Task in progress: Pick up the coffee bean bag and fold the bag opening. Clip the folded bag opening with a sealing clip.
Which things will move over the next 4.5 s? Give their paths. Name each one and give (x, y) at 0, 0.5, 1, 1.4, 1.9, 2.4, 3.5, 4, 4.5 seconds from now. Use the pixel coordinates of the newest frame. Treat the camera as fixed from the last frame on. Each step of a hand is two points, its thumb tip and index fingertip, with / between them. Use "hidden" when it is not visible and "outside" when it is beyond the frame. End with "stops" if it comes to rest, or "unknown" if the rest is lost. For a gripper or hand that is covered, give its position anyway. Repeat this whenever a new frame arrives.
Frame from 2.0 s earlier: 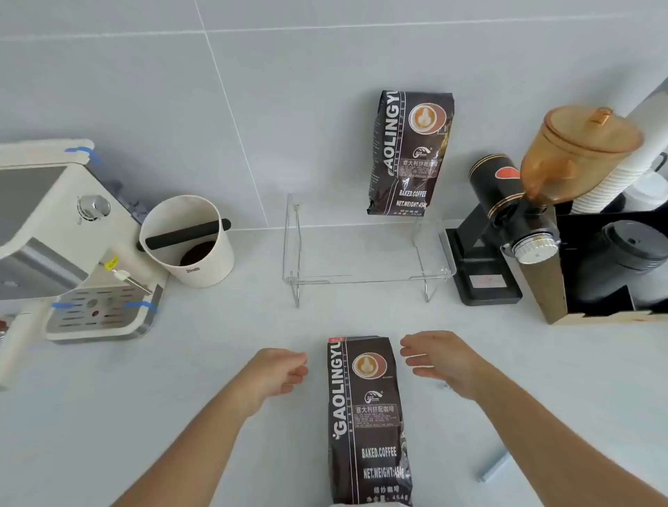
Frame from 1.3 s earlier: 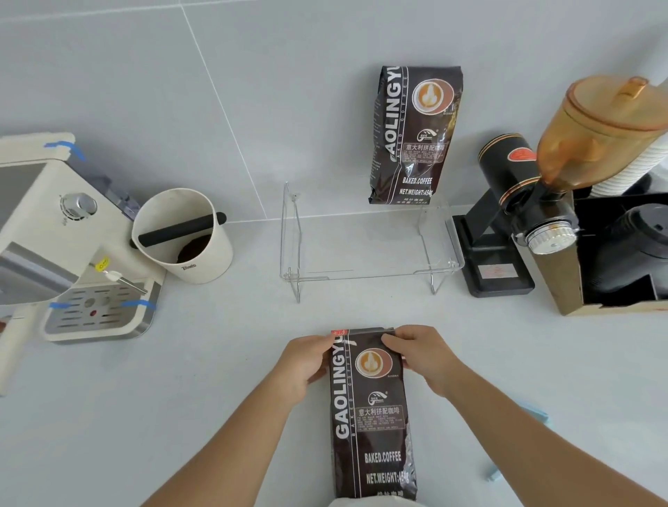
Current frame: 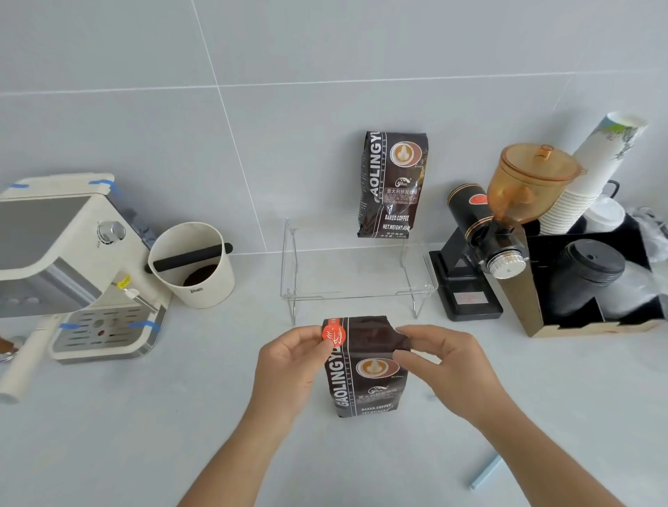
dark brown coffee bean bag: (365, 368) (367, 376) (369, 383) (366, 381) (368, 389) (369, 387) (374, 381) (373, 382) (368, 382)
light blue sealing clip: (487, 469) (487, 469) (487, 469) (487, 469) (487, 469) (487, 469) (487, 431) (483, 388) (395, 348)
left hand: (333, 343)/(334, 337) (335, 352)/(340, 332) (337, 347)/(345, 347) (339, 342)/(352, 336) (345, 361)/(354, 348) (343, 360)/(351, 360) (336, 357)/(344, 357) (338, 358)/(347, 354) (330, 357)/(334, 349)
right hand: (394, 352)/(392, 334) (382, 345)/(372, 329) (378, 343)/(378, 350) (375, 342)/(370, 342) (374, 354)/(366, 356) (394, 363)/(387, 358) (516, 431)/(510, 433) (508, 393)/(506, 394) (421, 339)/(422, 341)

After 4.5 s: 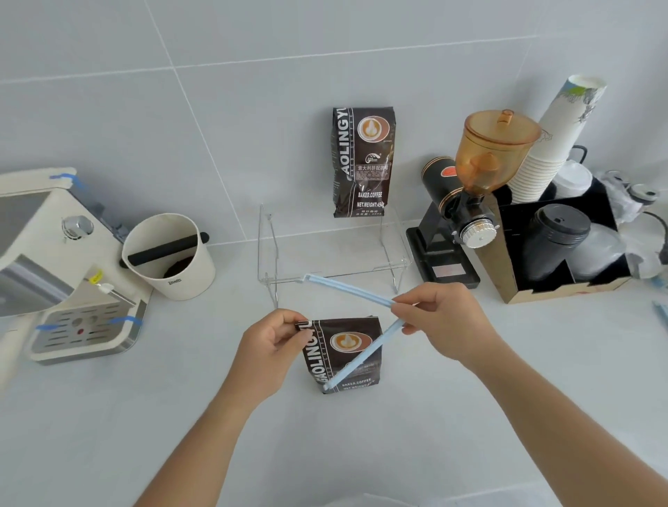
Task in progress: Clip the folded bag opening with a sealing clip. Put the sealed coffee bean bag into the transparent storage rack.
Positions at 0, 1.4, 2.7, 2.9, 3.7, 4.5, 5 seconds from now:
dark brown coffee bean bag: (343, 353) (339, 352) (339, 357) (340, 357) (341, 350) (330, 269) (295, 164)
light blue sealing clip: (367, 319) (328, 319) (331, 328) (331, 328) (331, 316) (322, 219) (268, 88)
left hand: (306, 333)/(308, 324) (295, 346)/(276, 318) (300, 338)/(271, 341) (301, 336)/(272, 340) (319, 351)/(316, 331) (302, 289)/(293, 258) (270, 187)/(264, 149)
right hand: (393, 309)/(392, 310) (370, 331)/(364, 321) (370, 330)/(371, 328) (370, 329)/(370, 325) (367, 348)/(359, 344) (364, 261)/(354, 271) (330, 157)/(322, 165)

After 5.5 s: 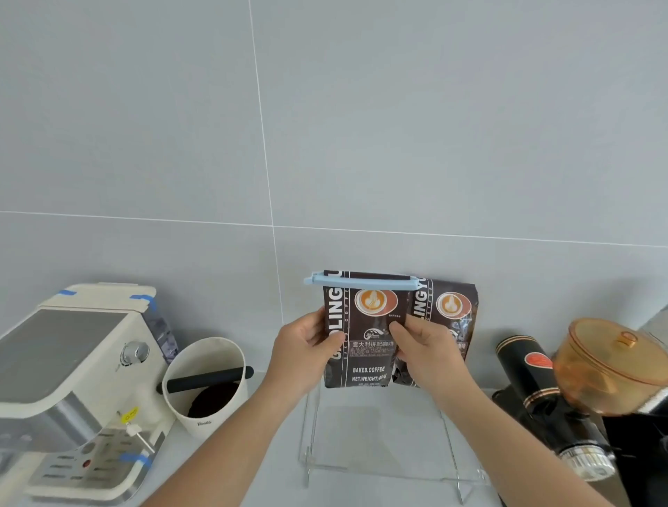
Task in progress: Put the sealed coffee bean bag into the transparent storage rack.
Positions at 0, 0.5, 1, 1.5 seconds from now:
right hand: (393, 323)/(378, 326) (381, 327)/(372, 323) (379, 321)/(369, 307) (380, 321)/(367, 311)

